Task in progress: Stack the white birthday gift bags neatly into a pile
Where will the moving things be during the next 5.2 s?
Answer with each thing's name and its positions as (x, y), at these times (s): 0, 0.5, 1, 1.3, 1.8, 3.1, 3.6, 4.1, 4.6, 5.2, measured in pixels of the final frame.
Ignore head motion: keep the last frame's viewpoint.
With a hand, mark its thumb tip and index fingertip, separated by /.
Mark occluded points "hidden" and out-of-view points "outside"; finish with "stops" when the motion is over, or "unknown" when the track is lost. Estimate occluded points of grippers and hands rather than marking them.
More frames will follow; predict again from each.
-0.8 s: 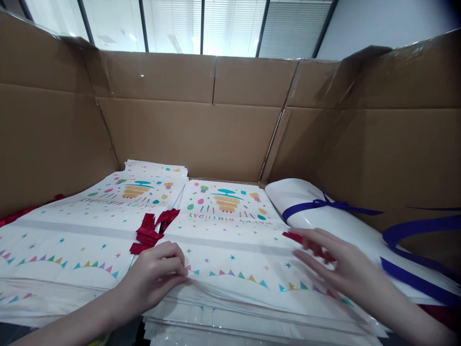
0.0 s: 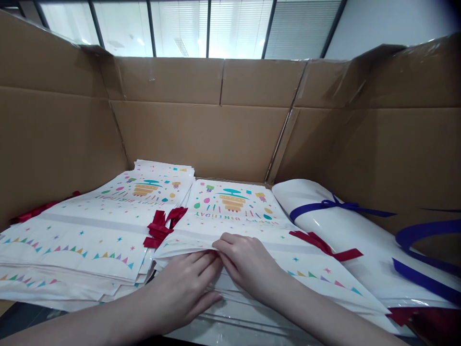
white birthday gift bag with red ribbon: (115, 217) (115, 217) (115, 217) (115, 217) (108, 210) (118, 205) (229, 235) (241, 241) (243, 232) (242, 233)
left hand: (220, 296)/(228, 266) (223, 293)/(215, 278) (178, 289)/(191, 285) (121, 268)/(136, 243) (102, 251)/(116, 246) (85, 246)/(103, 233) (196, 279)/(210, 273) (202, 271)/(206, 283) (216, 266)/(208, 270) (224, 301)/(225, 275)
right hand: (225, 254)/(221, 261) (216, 276)/(210, 268) (227, 264)/(213, 262) (219, 280)/(212, 272) (185, 248)/(183, 251) (172, 198)/(170, 185) (309, 246)/(306, 228) (326, 255)/(323, 234) (234, 269)/(235, 272) (235, 266)/(233, 271)

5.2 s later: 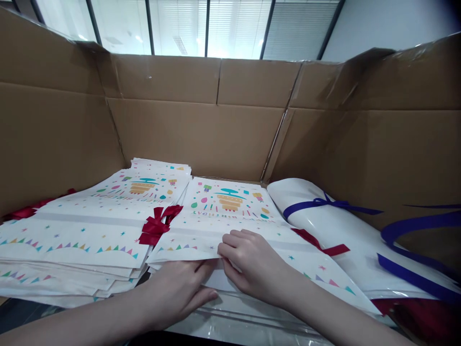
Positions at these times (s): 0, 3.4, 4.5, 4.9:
white birthday gift bag with red ribbon: (234, 228) (231, 234) (216, 220) (216, 220)
white birthday gift bag with red ribbon: (109, 211) (109, 211) (101, 199) (100, 195)
left hand: (215, 293)/(218, 268) (212, 277)/(217, 275) (105, 222)/(102, 231) (100, 230)/(105, 231)
right hand: (227, 259)/(225, 265) (219, 285)/(210, 286) (164, 218)/(160, 220) unknown

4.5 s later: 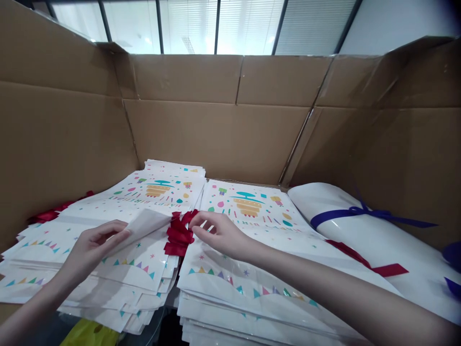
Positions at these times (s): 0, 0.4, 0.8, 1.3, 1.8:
white birthday gift bag with red ribbon: (128, 208) (131, 204) (137, 212) (264, 236) (287, 248)
left hand: (131, 232)/(127, 241) (128, 242)/(135, 243) (128, 252)/(149, 244) (202, 267)/(205, 277) (244, 280)/(228, 279)

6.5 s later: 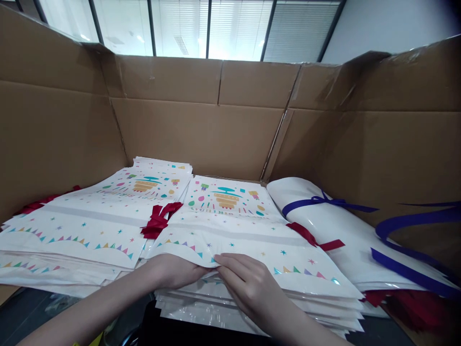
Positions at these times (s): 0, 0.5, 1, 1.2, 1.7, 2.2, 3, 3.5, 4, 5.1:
white birthday gift bag with red ribbon: (230, 229) (223, 219) (223, 219) (223, 219) (223, 219) (223, 219) hidden hidden hidden hidden
white birthday gift bag with red ribbon: (114, 208) (114, 208) (114, 208) (112, 205) (111, 197) (113, 202) (229, 227) (236, 233) (235, 227) (236, 227)
left hand: (225, 264)/(227, 254) (124, 254)/(136, 225) (112, 259)/(128, 242) (106, 249)/(119, 246) (100, 218)/(100, 221) (108, 242)/(119, 224) (172, 264)/(183, 251) (187, 252)/(193, 262) (200, 251)/(191, 259) (221, 300)/(219, 283)
right hand: (226, 272)/(217, 274) (214, 289)/(204, 248) (220, 286)/(208, 238) (221, 283)/(208, 237) (172, 214)/(169, 220) (154, 197)/(154, 197) (293, 231)/(290, 228) (307, 236)/(310, 222) (224, 267)/(225, 260) (222, 270)/(218, 272)

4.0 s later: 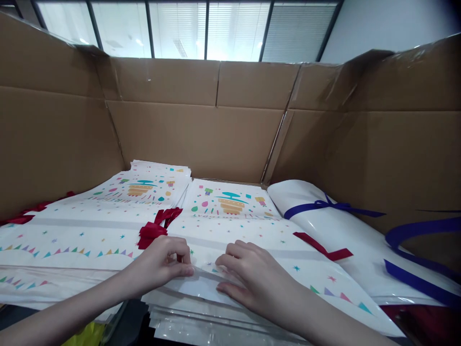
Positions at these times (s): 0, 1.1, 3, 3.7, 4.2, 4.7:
white birthday gift bag with red ribbon: (234, 237) (235, 236) (229, 235) (210, 229) stops
white birthday gift bag with red ribbon: (108, 213) (108, 213) (108, 213) (108, 213) (101, 206) (111, 208)
left hand: (196, 266)/(186, 275) (219, 320)/(217, 299) (218, 280)/(222, 267) (107, 263)/(124, 253) (94, 226)/(97, 228) (100, 247)/(118, 238)
right hand: (222, 284)/(223, 276) (220, 287)/(215, 290) (230, 285)/(226, 293) (192, 275)/(180, 273) (159, 228)/(157, 232) (160, 208)/(162, 205)

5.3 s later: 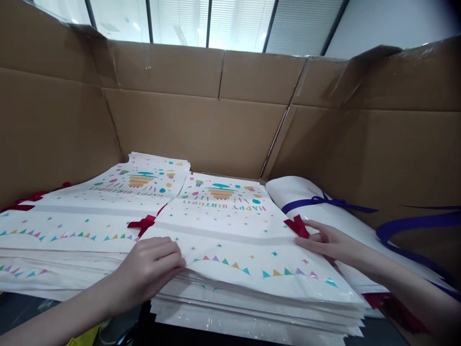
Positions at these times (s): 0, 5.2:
white birthday gift bag with red ribbon: (225, 226) (232, 233)
right hand: (292, 236)/(294, 226) (209, 281)/(200, 279)

